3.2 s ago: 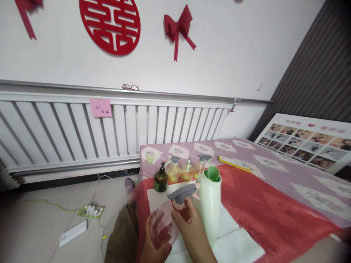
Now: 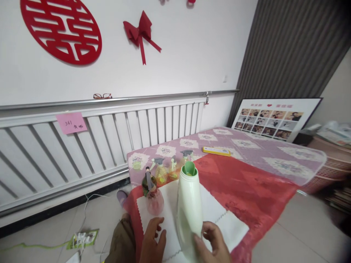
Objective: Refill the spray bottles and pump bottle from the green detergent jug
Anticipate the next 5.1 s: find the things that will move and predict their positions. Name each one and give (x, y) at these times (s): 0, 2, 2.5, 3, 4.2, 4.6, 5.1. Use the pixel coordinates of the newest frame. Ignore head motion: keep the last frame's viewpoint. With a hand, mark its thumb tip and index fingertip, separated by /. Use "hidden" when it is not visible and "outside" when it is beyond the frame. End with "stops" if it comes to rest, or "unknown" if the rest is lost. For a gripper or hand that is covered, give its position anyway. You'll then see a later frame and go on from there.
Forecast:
pale green detergent jug: (189, 212) hidden hidden hidden (209, 190) stops

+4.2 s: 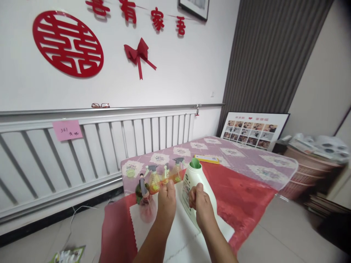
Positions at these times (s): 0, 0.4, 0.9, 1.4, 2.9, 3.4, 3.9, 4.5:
pink translucent spray bottle: (148, 211) (148, 209) (150, 211) (148, 213) (146, 212) (144, 211) (155, 216) (171, 223)
grey trigger spray head: (143, 188) (143, 186) (145, 186) (146, 188) (167, 221) (165, 227) (160, 211) (154, 212)
left hand: (172, 179)/(175, 194) (149, 209)/(148, 206) (153, 208)/(141, 199) (151, 210)/(142, 200) (150, 211)/(136, 203) (151, 212)/(135, 204) unknown
right hand: (199, 182)/(195, 201) (182, 203)/(182, 217) (159, 203)/(161, 199) (143, 195)/(143, 187) (176, 221)/(165, 210) (177, 230)/(171, 218) (166, 218)/(160, 207) (216, 215)/(219, 210)

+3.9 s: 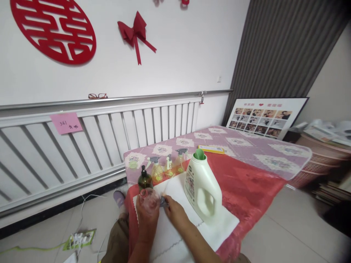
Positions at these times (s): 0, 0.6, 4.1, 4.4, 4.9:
pink translucent spray bottle: (158, 205) (174, 212) (166, 212) stops
pale green detergent jug: (202, 186) (202, 186) (222, 214) (222, 212) (219, 212)
right hand: (169, 208)/(163, 198) (221, 207)/(225, 202) (205, 188)/(215, 184) (204, 196)/(214, 196) (200, 195)/(211, 194)

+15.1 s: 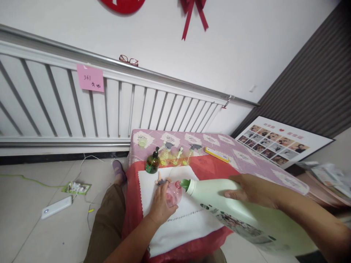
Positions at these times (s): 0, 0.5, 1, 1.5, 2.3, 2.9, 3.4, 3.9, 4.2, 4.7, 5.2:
grey trigger spray head: (161, 182) (161, 182) (161, 182) (161, 182) (161, 182) (161, 182) (161, 182) (161, 182) (161, 182) (162, 183) (156, 187)
pale green detergent jug: (244, 214) (244, 214) (244, 214) (244, 214) (245, 214) (240, 215) (212, 183) (209, 188) stops
left hand: (175, 206)/(167, 181) (175, 206)/(168, 182) (174, 206)/(167, 182) (175, 206)/(167, 182) (175, 206)/(167, 181) (174, 206)/(167, 181) (177, 209)/(169, 181) (170, 197)/(164, 182) (160, 185)/(160, 177) (162, 187)/(165, 181) (156, 190)/(159, 184)

